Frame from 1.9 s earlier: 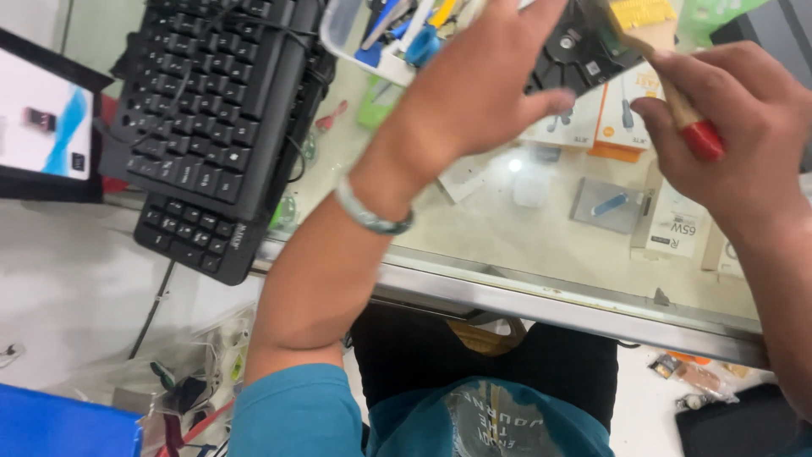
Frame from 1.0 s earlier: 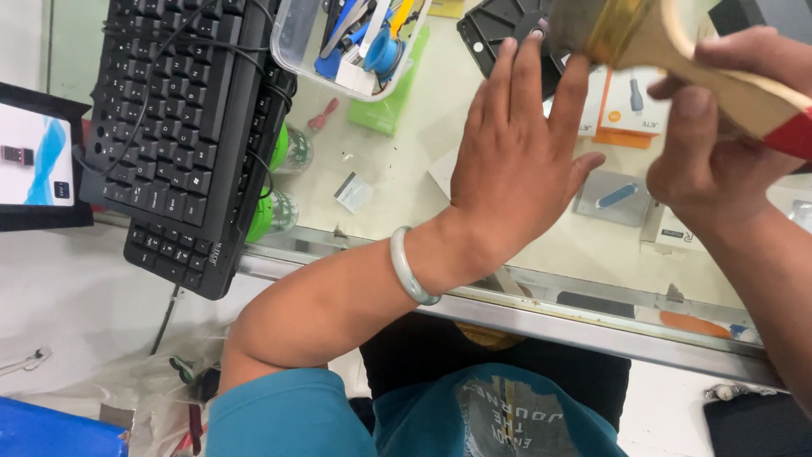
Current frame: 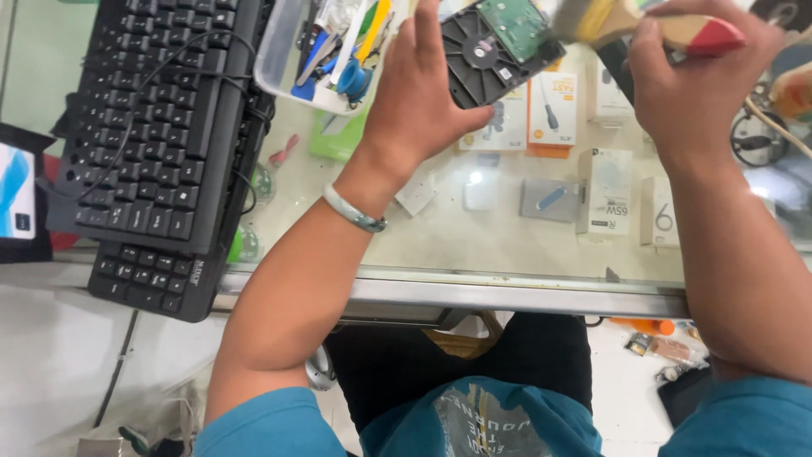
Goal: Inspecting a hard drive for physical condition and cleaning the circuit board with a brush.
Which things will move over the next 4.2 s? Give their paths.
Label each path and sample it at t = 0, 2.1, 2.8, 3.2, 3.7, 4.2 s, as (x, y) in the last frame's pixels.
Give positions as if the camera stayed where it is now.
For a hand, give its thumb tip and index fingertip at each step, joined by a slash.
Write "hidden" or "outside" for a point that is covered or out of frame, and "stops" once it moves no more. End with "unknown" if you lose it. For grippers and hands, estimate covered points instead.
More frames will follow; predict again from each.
3.5-inch hard drive: (495, 48) (549, 78) (675, 42) (638, 36) (623, 74) (554, 82)
wooden paintbrush with red tip: (641, 23) (673, 51) (687, 34) (680, 36) (634, 14) (584, 40)
left hand: (491, 107)/outside (503, 133)/outside (507, 81)/outside (501, 38)/outside (474, 37)/(470, 30) (446, 35)/(448, 39)
right hand: (646, 23)/(642, 30) (638, 56)/(612, 47) (628, 42)/(671, 28) (642, 33)/(673, 28) (628, 33)/(628, 45) (593, 80)/(586, 51)

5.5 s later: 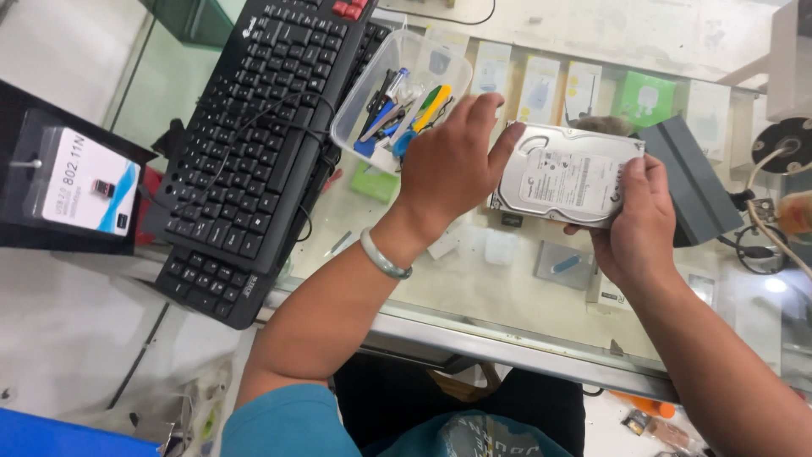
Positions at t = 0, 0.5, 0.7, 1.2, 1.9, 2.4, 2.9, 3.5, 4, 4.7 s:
3.5-inch hard drive: (565, 175) (578, 176) (573, 180) (574, 181) (565, 187) (563, 191) (557, 192) (562, 202) (544, 217) (546, 218)
black cloth rag: (169, 137) (169, 137) (169, 137) (169, 137) (169, 137) (182, 196) (449, 171) (507, 108) (496, 120) (496, 120)
left hand: (515, 132)/(498, 113) (436, 141)/(444, 102) (299, 279)/(297, 258) (224, 299)/(222, 295) (194, 284)/(186, 279) (162, 240)/(156, 239) (422, 172)/(427, 130) (451, 130)/(490, 91) (403, 288)/(359, 258) (496, 259)/(556, 160)
right hand: (636, 163)/(616, 163) (655, 169)/(641, 160) (647, 176)/(636, 164) (645, 178)/(635, 163) (634, 178)/(624, 166) (630, 174)/(616, 162) (595, 187)/(605, 167) (588, 202)/(621, 205) (576, 222)/(604, 211) outside

